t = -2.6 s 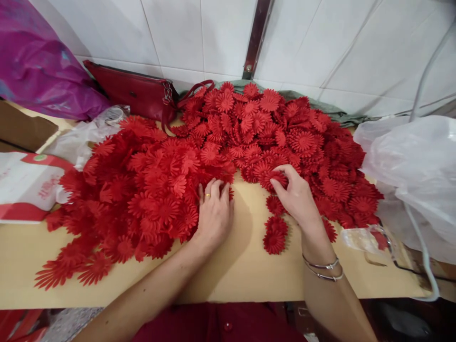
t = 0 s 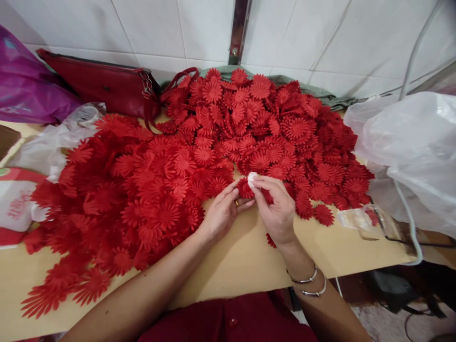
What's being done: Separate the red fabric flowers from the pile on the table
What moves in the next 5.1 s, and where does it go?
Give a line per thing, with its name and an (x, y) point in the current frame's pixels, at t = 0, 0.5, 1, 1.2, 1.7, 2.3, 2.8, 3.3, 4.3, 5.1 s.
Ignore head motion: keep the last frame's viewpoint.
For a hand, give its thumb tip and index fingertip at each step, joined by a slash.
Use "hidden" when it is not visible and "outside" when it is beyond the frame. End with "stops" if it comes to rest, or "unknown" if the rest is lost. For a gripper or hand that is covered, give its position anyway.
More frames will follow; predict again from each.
small white tissue wad: (252, 179) (253, 177) (241, 182) (241, 182) (243, 188) (261, 183) (254, 180) (243, 187) (255, 181) (326, 221)
right hand: (252, 189)/(246, 185) (258, 189)/(253, 183) (240, 204)/(242, 185) (244, 200)/(240, 186) (254, 193)/(247, 184) (261, 186)/(262, 178) (253, 191)/(248, 179) (249, 193)/(242, 186) (260, 187)/(254, 183) (318, 217)/(314, 214)

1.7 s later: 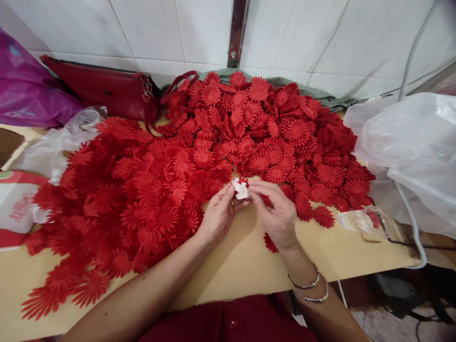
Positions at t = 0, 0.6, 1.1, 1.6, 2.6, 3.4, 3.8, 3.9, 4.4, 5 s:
stack of red fabric flowers: (242, 187) (243, 189) (243, 190) (240, 189) (243, 191) (243, 188) (253, 197) (247, 197) (244, 186) (241, 185)
small white tissue wad: (241, 190) (260, 185) (253, 182) (242, 189) (253, 183) (326, 223) (326, 217) stops
left hand: (238, 186)/(244, 185) (240, 188)/(246, 186) (240, 190)/(246, 187) (243, 195)/(249, 186) (242, 194)/(246, 188) (240, 191)/(240, 189) (249, 195)/(242, 188) (250, 196)/(241, 189) (239, 185)/(237, 184) (243, 189)/(243, 188)
right hand: (252, 195)/(245, 187) (260, 188)/(261, 180) (252, 193)/(246, 181) (248, 195)/(240, 188) (258, 189)/(253, 185) (318, 219)/(314, 216) (248, 208)/(241, 171) (246, 205)/(231, 176) (249, 189)/(240, 187) (267, 173)/(263, 179)

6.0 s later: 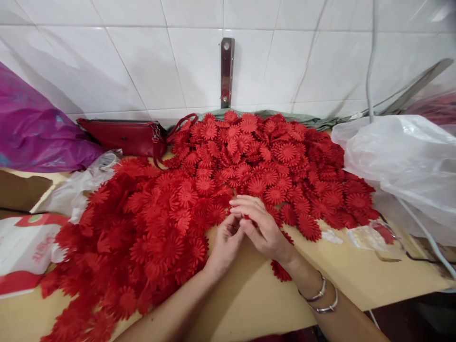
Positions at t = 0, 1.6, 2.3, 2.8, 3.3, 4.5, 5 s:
stack of red fabric flowers: (244, 217) (258, 221) (248, 215) (251, 212) (252, 215) (250, 217) (247, 221)
left hand: (255, 223)/(255, 221) (256, 228)/(251, 212) (248, 216)/(244, 219) (237, 209)/(240, 217) (256, 225)/(248, 206) (245, 215)/(251, 225) (245, 216)/(249, 219)
right hand: (242, 222)/(232, 211) (257, 211)/(249, 210) (260, 217)/(253, 192) (244, 215)/(244, 205) (251, 203)/(249, 202) (244, 218)/(244, 213) (242, 225)/(232, 211)

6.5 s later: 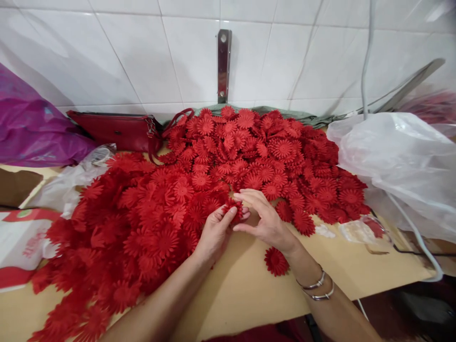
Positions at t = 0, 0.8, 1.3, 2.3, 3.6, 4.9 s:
left hand: (240, 208)/(244, 207) (244, 212)/(249, 208) (235, 205)/(247, 206) (241, 211)/(238, 199) (237, 209)/(233, 197) (234, 206)/(226, 195)
right hand: (234, 226)/(234, 195) (244, 210)/(242, 204) (236, 217)/(232, 203) (245, 204)/(242, 206) (232, 192)/(227, 188) (261, 179)/(258, 178)

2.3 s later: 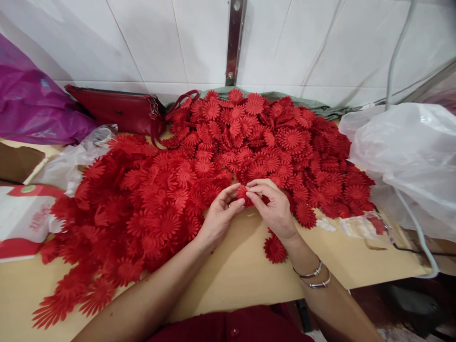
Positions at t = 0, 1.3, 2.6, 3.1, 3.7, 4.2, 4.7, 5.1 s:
left hand: (244, 200)/(241, 187) (240, 197)/(236, 185) (237, 194)/(229, 183) stops
right hand: (248, 193)/(245, 194) (236, 179)/(231, 175) (267, 168)/(263, 167) (264, 172)/(265, 169) (257, 173)/(252, 169) (239, 193)/(238, 187) (252, 178)/(250, 184) (273, 164)/(260, 172)

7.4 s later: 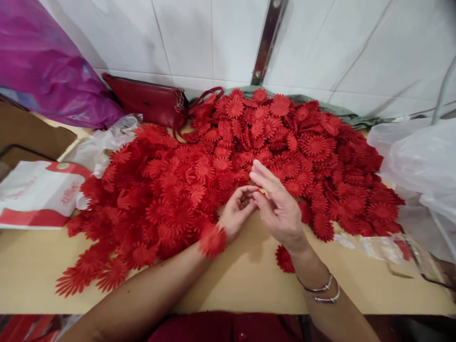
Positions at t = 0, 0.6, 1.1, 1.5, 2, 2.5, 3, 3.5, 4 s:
stack of red fabric flowers: (259, 193) (227, 176) (288, 210) (273, 258) (241, 180) (285, 281) (240, 183) (244, 185) (243, 190)
red fabric flower: (212, 240) (190, 271) (190, 271) (190, 271) (190, 271) hidden hidden hidden hidden
left hand: (261, 200)/(256, 190) (231, 176)/(226, 167) (293, 209)/(291, 191) (268, 264)/(282, 249) (238, 180)/(236, 169) (269, 258)/(285, 233) (239, 188)/(237, 173) (246, 193)/(244, 178) (250, 196)/(248, 178)
right hand: (259, 192)/(251, 172) (245, 212)/(245, 209) unknown

